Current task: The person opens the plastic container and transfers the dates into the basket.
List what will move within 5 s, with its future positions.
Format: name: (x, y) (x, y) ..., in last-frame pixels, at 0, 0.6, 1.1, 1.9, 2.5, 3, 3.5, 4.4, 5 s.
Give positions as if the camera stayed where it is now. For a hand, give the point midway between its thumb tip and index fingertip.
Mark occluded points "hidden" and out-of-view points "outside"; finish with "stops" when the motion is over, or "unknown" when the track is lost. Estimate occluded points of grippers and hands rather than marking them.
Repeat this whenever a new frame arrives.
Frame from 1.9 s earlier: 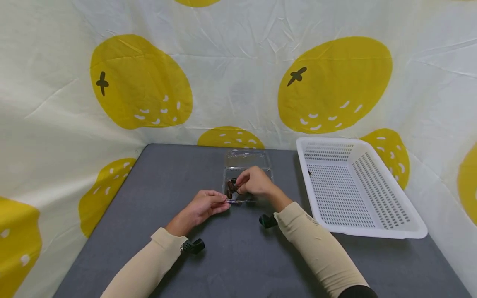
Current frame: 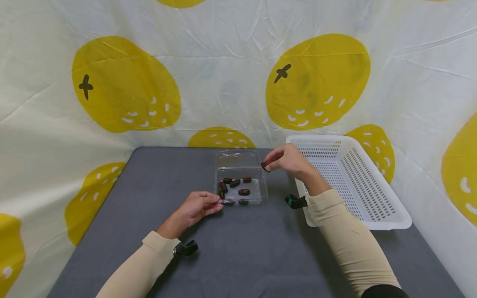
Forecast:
dark brown date: (264, 166) (280, 162) (293, 160) (307, 160) (313, 165) (312, 168) (317, 186) stops
right hand: (269, 166) (286, 163) (300, 159) (314, 159) (320, 164) (319, 167) (314, 157) (265, 163) (250, 174)

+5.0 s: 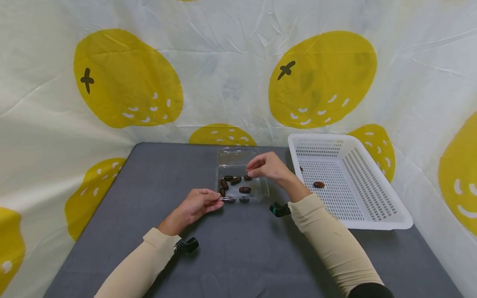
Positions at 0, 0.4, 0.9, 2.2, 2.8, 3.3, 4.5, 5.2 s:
dark brown date: (245, 190) (245, 190) (245, 190) (239, 183) (239, 176) (242, 172) (275, 159) (295, 156)
right hand: (252, 172) (246, 179) (246, 185) (244, 186) (243, 179) (247, 173) (280, 160) (301, 156)

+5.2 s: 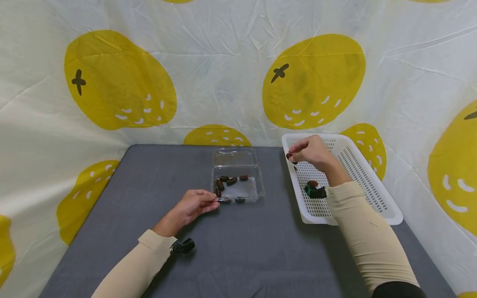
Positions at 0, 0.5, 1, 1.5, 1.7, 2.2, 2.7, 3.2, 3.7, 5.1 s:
dark brown date: (289, 156) (298, 156) (303, 156) (306, 158) (307, 160) (306, 163) (306, 163) (307, 166) (308, 170) (307, 174)
right hand: (294, 156) (303, 156) (308, 155) (311, 158) (311, 159) (311, 162) (311, 161) (311, 165) (313, 168) (296, 150)

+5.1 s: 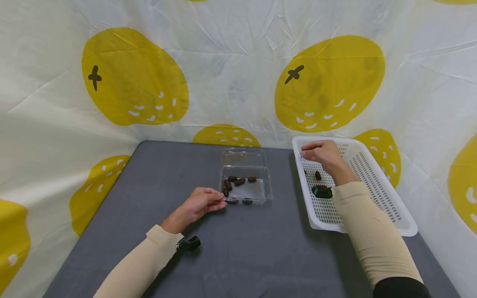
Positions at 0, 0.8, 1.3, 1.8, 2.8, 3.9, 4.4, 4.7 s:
dark brown date: (239, 181) (239, 181) (239, 181) (239, 181) (241, 178) (251, 169) (261, 168) (270, 166)
right hand: (307, 151) (266, 158) (247, 173) (243, 180) (242, 180) (258, 171) (269, 170) (278, 169)

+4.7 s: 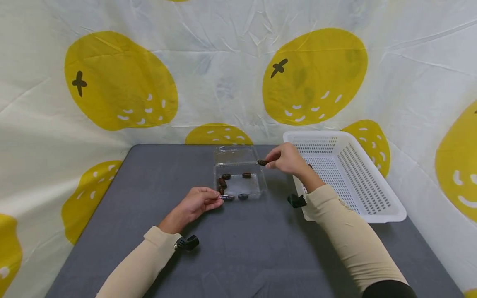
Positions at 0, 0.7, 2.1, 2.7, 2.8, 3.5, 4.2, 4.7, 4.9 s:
dark brown date: (262, 162) (279, 156) (301, 173) (303, 177) stops
right hand: (270, 164) (288, 159) (309, 174) (306, 162) (305, 159) (279, 152) (252, 163) (242, 169) (238, 171)

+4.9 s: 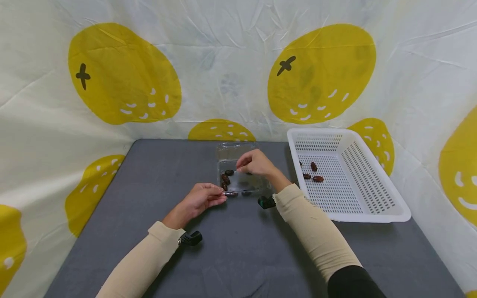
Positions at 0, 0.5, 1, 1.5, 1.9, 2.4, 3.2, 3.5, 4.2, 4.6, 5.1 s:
dark brown date: (225, 179) (225, 179) (225, 179) (226, 176) (229, 173) (239, 165) (263, 158) (277, 155) (305, 155) (316, 160) (326, 164)
right hand: (241, 169) (231, 176) (229, 179) (232, 178) (236, 174) (245, 167) (268, 159) (283, 155) (311, 155) (322, 159) (333, 163)

